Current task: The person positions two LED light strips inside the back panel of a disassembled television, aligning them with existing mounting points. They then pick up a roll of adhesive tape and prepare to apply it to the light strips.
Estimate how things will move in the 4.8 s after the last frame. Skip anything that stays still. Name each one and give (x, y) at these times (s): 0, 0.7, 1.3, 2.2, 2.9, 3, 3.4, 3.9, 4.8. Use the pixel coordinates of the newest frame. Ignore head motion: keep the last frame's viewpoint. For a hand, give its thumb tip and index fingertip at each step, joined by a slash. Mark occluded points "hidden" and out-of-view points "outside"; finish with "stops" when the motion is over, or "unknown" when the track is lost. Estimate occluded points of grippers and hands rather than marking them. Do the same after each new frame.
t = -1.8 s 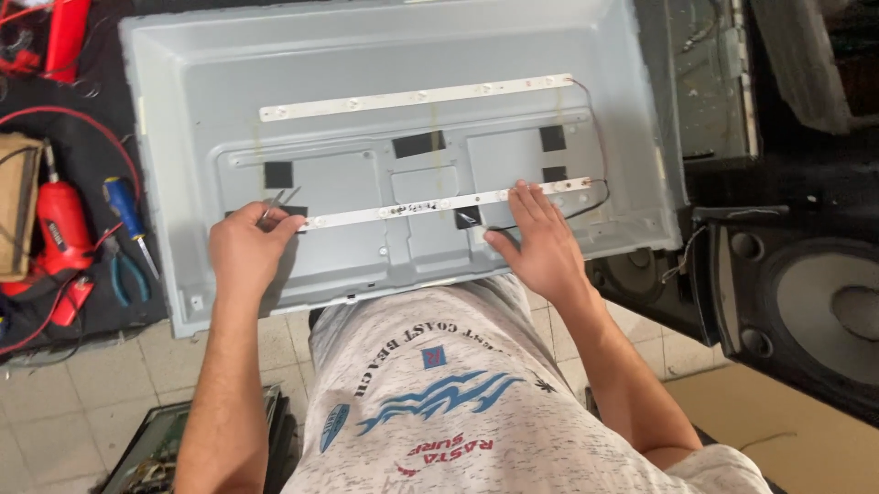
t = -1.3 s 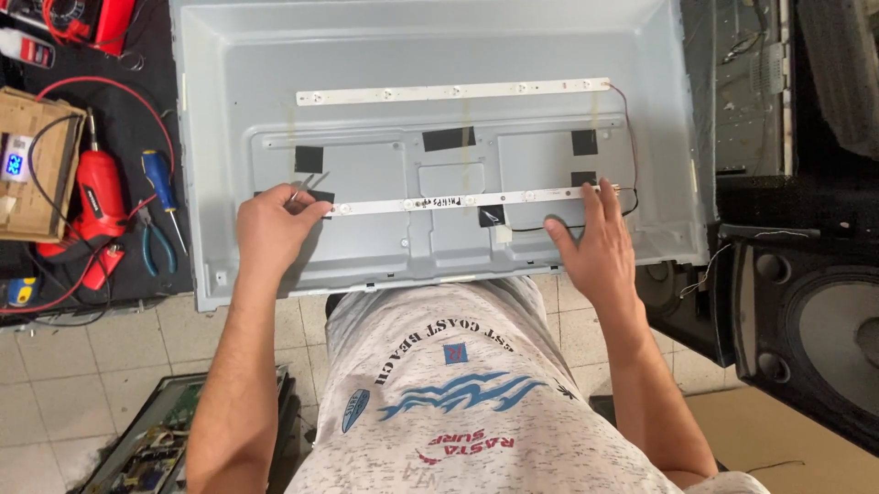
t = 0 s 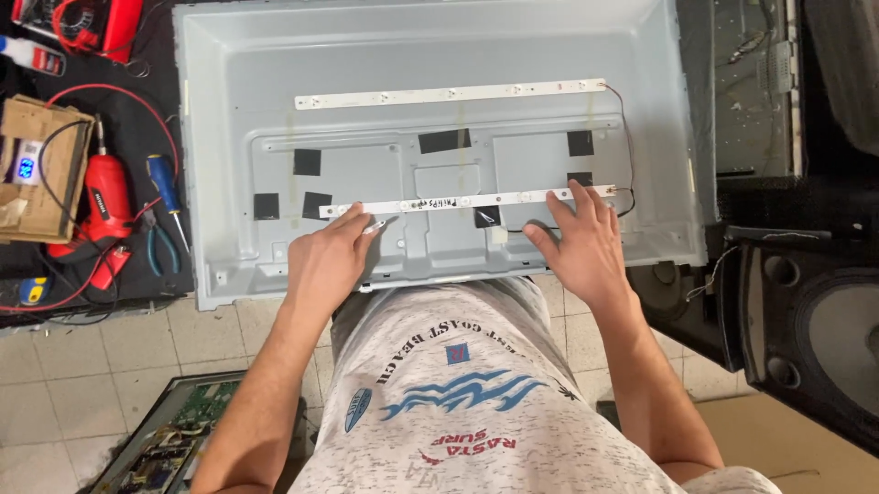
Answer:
white LED strip with black handwriting: (467, 202) (470, 205) (480, 210) (485, 211) (485, 214) (485, 213) (486, 214) (487, 214) (473, 208)
metal tweezers: (376, 226) (353, 229) (332, 215) (333, 214) (333, 215) (333, 215) (337, 219) (343, 230) (150, 74)
left hand: (375, 233)/(369, 216) (361, 226)/(361, 221) (342, 235)/(331, 218) (343, 225)/(335, 215) (343, 227)/(338, 215) (342, 227)/(337, 215) (345, 228)/(339, 216) (343, 236)/(343, 223) (158, 102)/(156, 98)
right hand: (526, 227)/(548, 198) (510, 228)/(538, 200) (509, 219)/(506, 200) (507, 212)/(507, 203) (508, 215)/(509, 204) (508, 215)/(509, 204) (511, 223)/(510, 198) (552, 231)/(575, 211) (537, 227)/(541, 208)

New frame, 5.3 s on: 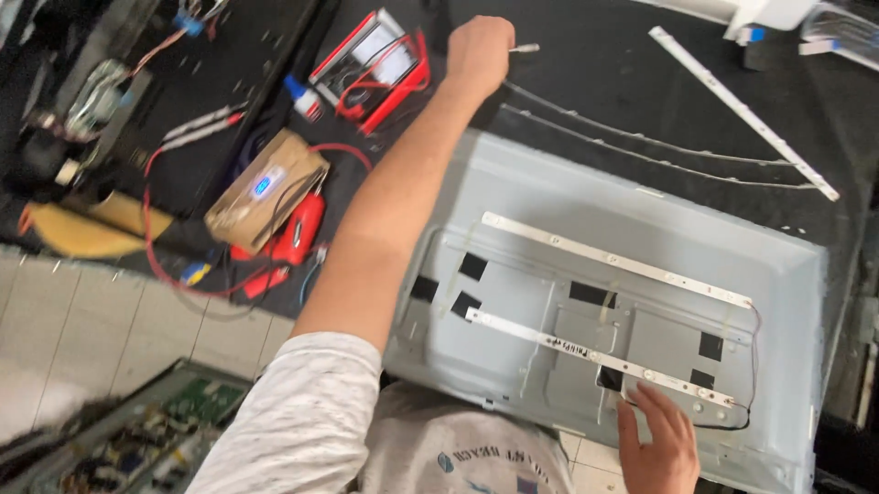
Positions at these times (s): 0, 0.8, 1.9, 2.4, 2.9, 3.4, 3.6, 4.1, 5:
metal tweezers: (519, 49) (501, 58) stops
cardboard box tester with blue display and leads: (266, 192) (266, 192) (266, 192) (266, 192) (269, 172) (269, 175) (285, 187) (290, 189) (259, 182)
left hand: (489, 58)/(505, 56) (409, 236)/(418, 222) (40, 259)/(59, 270) (103, 247)/(85, 240) (206, 212)/(182, 189) (188, 205)/(191, 196) (201, 226)/(203, 232) (209, 234)/(221, 239) (106, 240)/(73, 218)
right hand: (623, 403)/(631, 390) (610, 373)/(619, 359) (366, 367)/(378, 345) (293, 335)/(292, 324) (272, 356)/(272, 341) (292, 369)/(293, 354) (290, 368)/(290, 355) (292, 373)/(294, 359) (252, 352)/(252, 345)

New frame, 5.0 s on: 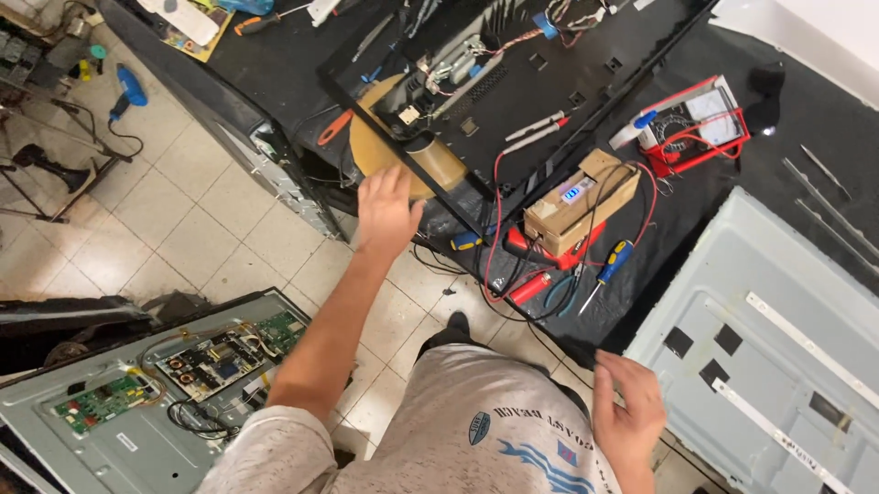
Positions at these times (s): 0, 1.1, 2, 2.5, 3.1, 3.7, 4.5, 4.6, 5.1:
large roll of yellowish adhesive tape: (405, 141) (396, 153) (363, 201) (367, 280) (630, 384) outside (791, 480) (787, 476) (785, 469)
left hand: (425, 199)/(408, 170) (439, 219)/(411, 163) (349, 252)/(379, 195) (360, 304)/(369, 266) (552, 446)/(609, 363) outside/(736, 431) (713, 490)/(708, 408) (713, 492)/(709, 411) (711, 481)/(711, 408)
right hand: (603, 369)/(597, 361) (533, 338)/(530, 332) (531, 346)/(528, 340) (526, 342)/(525, 325) (628, 372)/(695, 310) outside outside/(771, 478) outside/(749, 487) (741, 491)/(773, 459)

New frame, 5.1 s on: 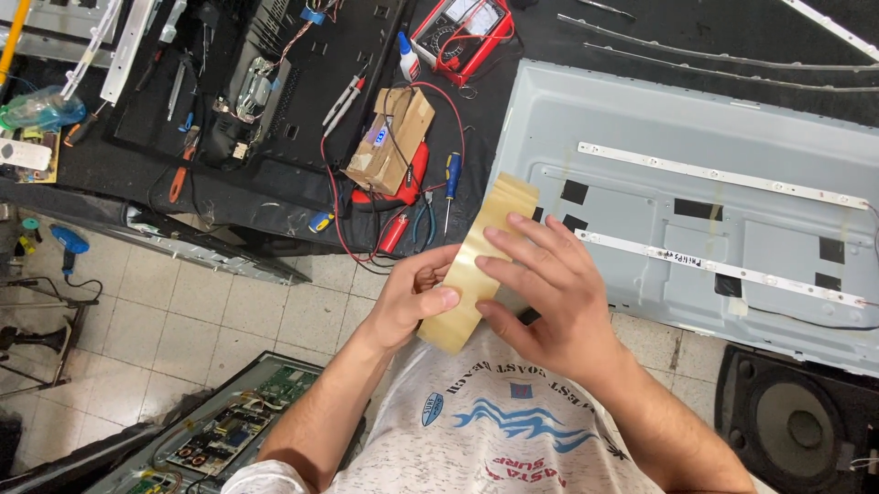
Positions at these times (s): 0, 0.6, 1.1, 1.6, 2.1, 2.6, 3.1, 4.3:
large roll of yellowish adhesive tape: (478, 263) (469, 257) (464, 268) (460, 278) (464, 293) (456, 297) (435, 290) (456, 306)
left hand: (462, 306)/(483, 252) (462, 313)/(469, 248) (456, 340)/(464, 264) (448, 375)/(450, 285) (448, 388)/(453, 302) (432, 379)/(451, 295) (417, 320)/(440, 275) (422, 314)/(459, 272)
right hand: (479, 301)/(477, 262) (476, 296)/(472, 276) (487, 263)/(491, 215) (475, 282)/(469, 211) (510, 259)/(488, 217) (490, 189)/(439, 223) (488, 201)/(448, 190) (499, 184)/(450, 189)

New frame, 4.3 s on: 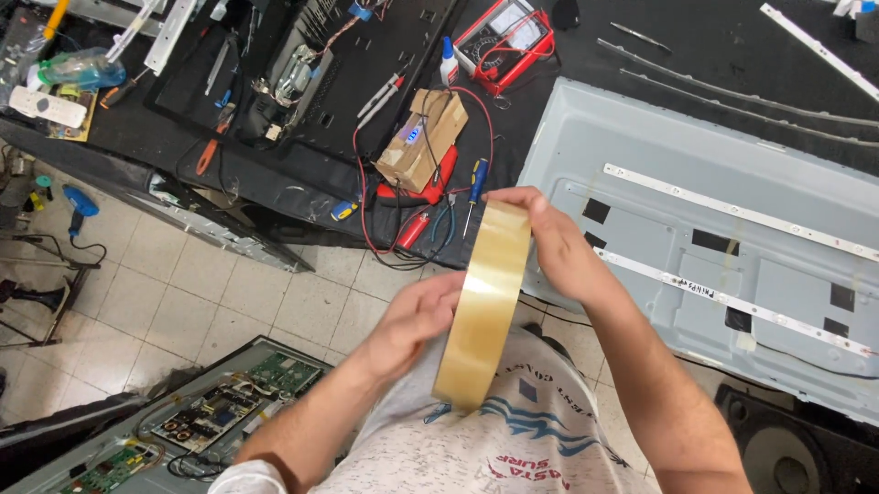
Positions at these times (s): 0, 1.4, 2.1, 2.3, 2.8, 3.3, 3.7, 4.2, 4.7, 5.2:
large roll of yellowish adhesive tape: (483, 305) (474, 289) (462, 282) (456, 278) (454, 290) (449, 291) (461, 305) (463, 307) (463, 293) (462, 305)
left hand: (455, 307)/(486, 273) (474, 334)/(477, 264) (466, 374)/(461, 278) (464, 337)/(455, 261) (447, 295)/(461, 270) (411, 295)/(448, 281) (468, 367)/(454, 280) (468, 372)/(455, 284) (461, 357)/(454, 259) (463, 335)/(443, 261)
right hand: (542, 190)/(488, 191) (475, 304)/(457, 269) (469, 288)/(448, 259) (463, 277)/(442, 242) (452, 318)/(433, 280) (455, 310)/(437, 265) (496, 241)/(466, 225) (463, 318)/(460, 265) (499, 252)/(468, 216) (474, 296)/(458, 253)

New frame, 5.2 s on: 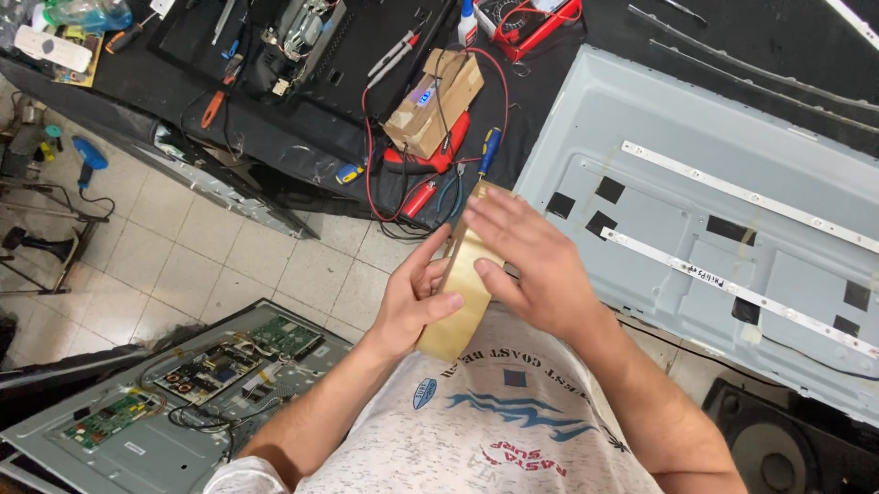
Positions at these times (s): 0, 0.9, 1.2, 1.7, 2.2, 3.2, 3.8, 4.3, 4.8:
large roll of yellowish adhesive tape: (463, 272) (459, 256) (458, 248) (461, 258) (463, 256) (459, 259) (454, 256) (466, 259) (471, 257)
left hand: (462, 303)/(447, 228) (472, 330)/(435, 233) (461, 296)/(433, 204) (455, 294)/(443, 206) (450, 289)/(441, 214) (473, 335)/(441, 232) (474, 331)/(428, 224) (474, 314)/(435, 211) (474, 320)/(436, 218)
right hand: (476, 261)/(462, 215) (466, 271)/(456, 245) (465, 281)/(449, 252) (499, 225)/(478, 189) (467, 277)/(451, 249) (455, 284)/(445, 242) (448, 276)/(442, 262) (477, 226)/(459, 206) (472, 259)/(484, 207)

